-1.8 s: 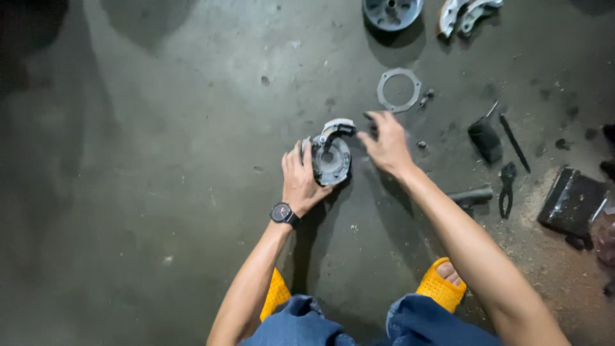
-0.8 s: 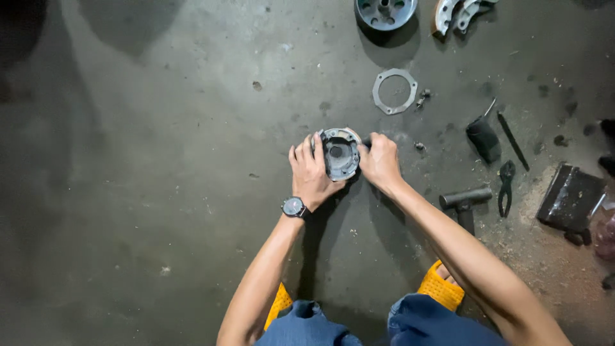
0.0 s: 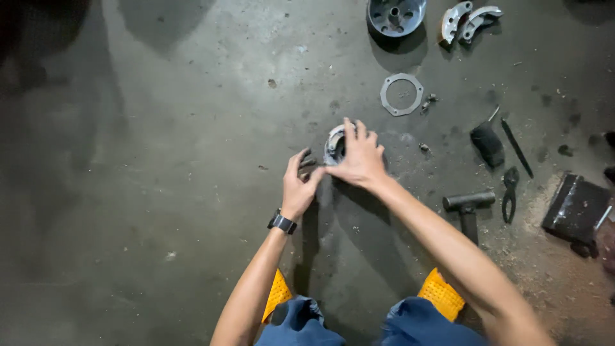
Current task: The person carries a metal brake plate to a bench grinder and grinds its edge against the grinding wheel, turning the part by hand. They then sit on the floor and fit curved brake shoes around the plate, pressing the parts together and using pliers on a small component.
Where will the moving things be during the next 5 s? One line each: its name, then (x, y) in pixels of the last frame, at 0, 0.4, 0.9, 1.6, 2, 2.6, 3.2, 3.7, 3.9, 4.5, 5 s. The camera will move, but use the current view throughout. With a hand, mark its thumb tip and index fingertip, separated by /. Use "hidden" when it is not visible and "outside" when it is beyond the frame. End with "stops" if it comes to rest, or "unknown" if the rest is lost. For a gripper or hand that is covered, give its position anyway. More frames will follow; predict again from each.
round metal brake plate with shoes: (348, 150) (354, 159) (368, 182) (346, 174) (337, 186) (349, 185) (339, 132) stops
black pliers: (509, 192) (509, 192) (509, 192) (509, 192) (509, 192) (509, 192) (509, 192) (509, 192) (509, 192) (552, 174) (481, 169)
small metal spring: (425, 148) (425, 148) (425, 148) (425, 148) (425, 148) (425, 148) (425, 148) (391, 160) (389, 159) (366, 148) (346, 154)
left hand: (317, 168)/(307, 149) (366, 196)/(348, 129) (362, 221)/(366, 158) (352, 215)/(341, 146) (326, 190)/(343, 167) (358, 218)/(348, 150) (332, 155)/(320, 129) (393, 160)/(395, 149) (386, 159)/(389, 154) (361, 149)/(366, 137) (346, 158)/(345, 149)
right hand: (329, 172)/(349, 118) (357, 182)/(360, 126) (387, 147)/(364, 148) (346, 207)/(354, 138) (344, 218)/(346, 147) (352, 209)/(353, 152) (345, 149)/(356, 105) (397, 164)/(394, 159) (420, 161)/(422, 156) (532, 167)/(551, 166) (445, 179)/(436, 172)

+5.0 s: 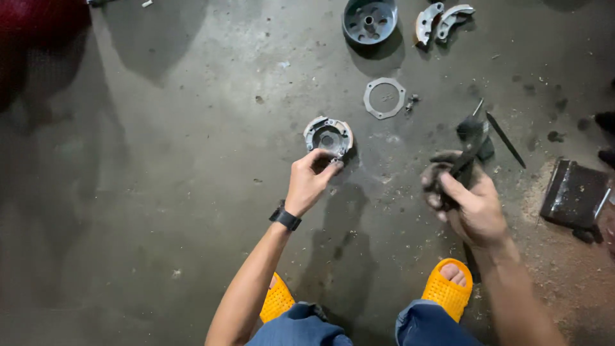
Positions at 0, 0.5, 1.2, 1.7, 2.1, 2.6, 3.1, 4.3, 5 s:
black pliers: (463, 165) (351, 191) (361, 195) (359, 195) (359, 208) (361, 211) (359, 205) (358, 197) (359, 206)
small metal spring: (337, 161) (319, 151) (343, 176) (344, 180) (343, 191) (347, 194) (350, 179) (339, 166) (344, 188)
left hand: (337, 165)/(336, 156) (316, 154)/(323, 146) (338, 181)/(344, 172) (342, 186)/(350, 177) (342, 198)/(350, 192) (345, 203)/(356, 195) (347, 187)/(355, 177) (331, 165)/(334, 156) (342, 196)/(348, 189)
right hand: (432, 178)/(424, 172) (353, 200)/(352, 204) (354, 200)/(358, 203) (351, 202)/(359, 209) (352, 214)/(361, 225) (357, 218)/(366, 230) (358, 209)/(358, 217) (354, 203)/(361, 210) (352, 210)/(360, 216)

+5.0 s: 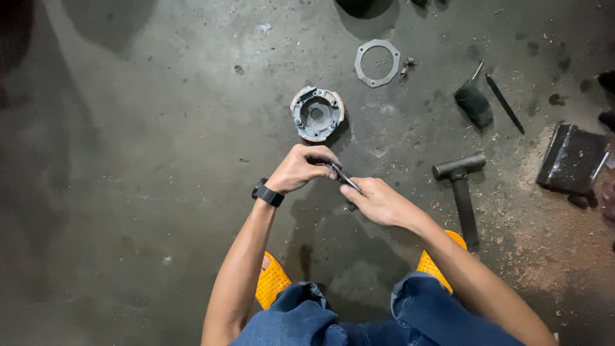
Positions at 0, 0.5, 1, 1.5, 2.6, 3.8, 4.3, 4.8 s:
black pliers: (350, 184) (352, 185) (352, 194) (353, 196) (353, 190) (378, 140) (365, 145) (369, 142)
small metal spring: (332, 166) (337, 170) (341, 178) (340, 178) (347, 171) hidden hidden hidden
small metal spring: (404, 72) (404, 72) (404, 72) (404, 72) (404, 72) (360, 157) (320, 124) (341, 144)
left hand: (332, 175)/(337, 166) (334, 178)/(341, 169) (337, 183)/(346, 174) (338, 185)/(346, 178) (343, 174)/(349, 166) (352, 154)/(355, 152) (318, 128)/(324, 122) (337, 145)/(340, 139)
right hand: (343, 189)/(351, 194) (342, 192)/(353, 198) (343, 202)/(352, 212) (345, 201)/(352, 216) (353, 195)/(350, 204) (366, 157)/(371, 159) (369, 153)/(359, 160) (379, 132)/(378, 148)

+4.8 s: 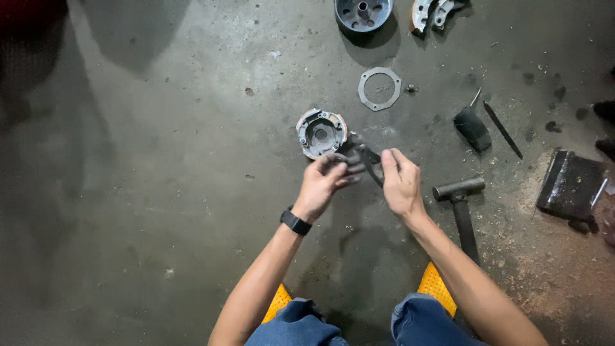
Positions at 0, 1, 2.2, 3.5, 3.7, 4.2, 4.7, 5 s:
black pliers: (371, 162) (396, 158) (356, 194) (358, 206) (359, 206) (361, 204) (365, 190) (358, 192)
small metal spring: (344, 163) (350, 164) (343, 177) (345, 190) (347, 190) (348, 189) (325, 157) (330, 156)
left hand: (341, 165)/(344, 159) (349, 169)/(352, 161) (336, 180)/(342, 172) (343, 194)/(352, 188) (345, 194)/(354, 188) (347, 193)/(357, 186) (323, 161)/(329, 151) (328, 161)/(330, 153)
right hand: (381, 154)/(380, 169) (390, 154)/(388, 153) (353, 198)/(356, 204) (351, 210)/(360, 227) (353, 210)/(362, 229) (356, 210)/(365, 226) (363, 195)/(354, 204) (356, 196)/(361, 210)

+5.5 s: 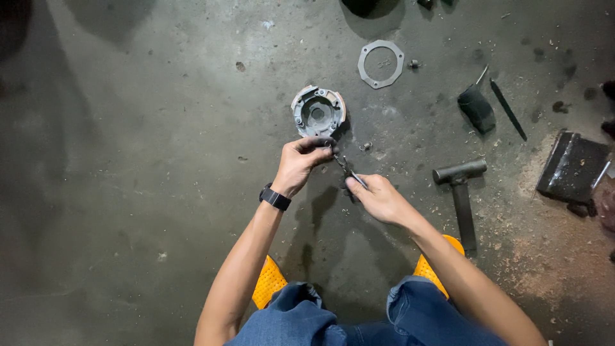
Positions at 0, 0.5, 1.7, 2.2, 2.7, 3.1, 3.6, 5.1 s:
black pliers: (351, 176) (353, 183) (355, 186) (356, 183) (412, 147) (413, 148) (436, 125) (366, 168)
small metal spring: (333, 149) (339, 168) (342, 171) (346, 168) (401, 127) (396, 130) hidden (380, 123)
small metal spring: (414, 64) (414, 64) (414, 64) (414, 64) (414, 64) (414, 64) (414, 64) (353, 149)
left hand: (326, 150)/(329, 139) (335, 173)/(341, 165) (338, 176)/(347, 166) (341, 174)/(349, 164) (394, 130)/(395, 123) (395, 131)/(396, 126) (379, 118)/(384, 109) (347, 152)/(354, 141)
right hand: (349, 181)/(356, 195) (349, 189)/(357, 195) (349, 185)/(360, 198) (351, 184)/(355, 191) (404, 155)/(400, 163) (409, 153)/(411, 152) (432, 127)/(436, 138) (363, 176)/(367, 182)

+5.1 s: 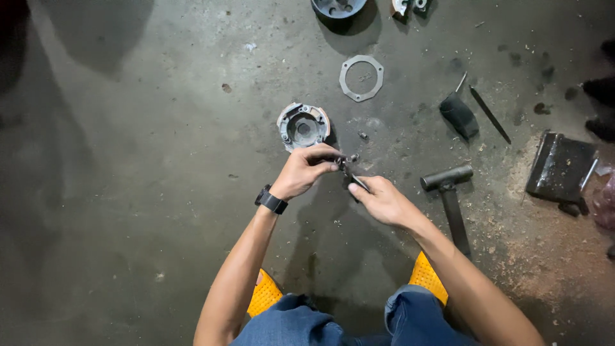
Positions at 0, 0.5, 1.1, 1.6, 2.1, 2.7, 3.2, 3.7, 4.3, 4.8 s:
black pliers: (355, 180) (355, 184) (358, 188) (358, 199) (361, 197) (372, 177) (370, 167) (355, 185) (352, 188) (353, 192)
small metal spring: (339, 162) (342, 171) (346, 175) (346, 183) (350, 181) (329, 150) (333, 150) (326, 155) (335, 165) (339, 179)
left hand: (334, 165)/(340, 155) (339, 176)/(346, 167) (343, 180)/(350, 170) (342, 187)/(353, 179) (347, 183)/(355, 172) (325, 156)/(325, 144) (332, 154)/(330, 142) (322, 154)/(326, 150) (331, 170)/(334, 159) (338, 185)/(342, 175)
right hand: (352, 188)/(356, 193) (350, 192)/(361, 197) (349, 196)/(355, 202) (348, 205)/(357, 217) (352, 204)/(356, 216) (367, 184)/(358, 190) (365, 174)/(355, 178) (352, 191)/(357, 201) (349, 195)/(359, 204) (350, 198)/(358, 205)

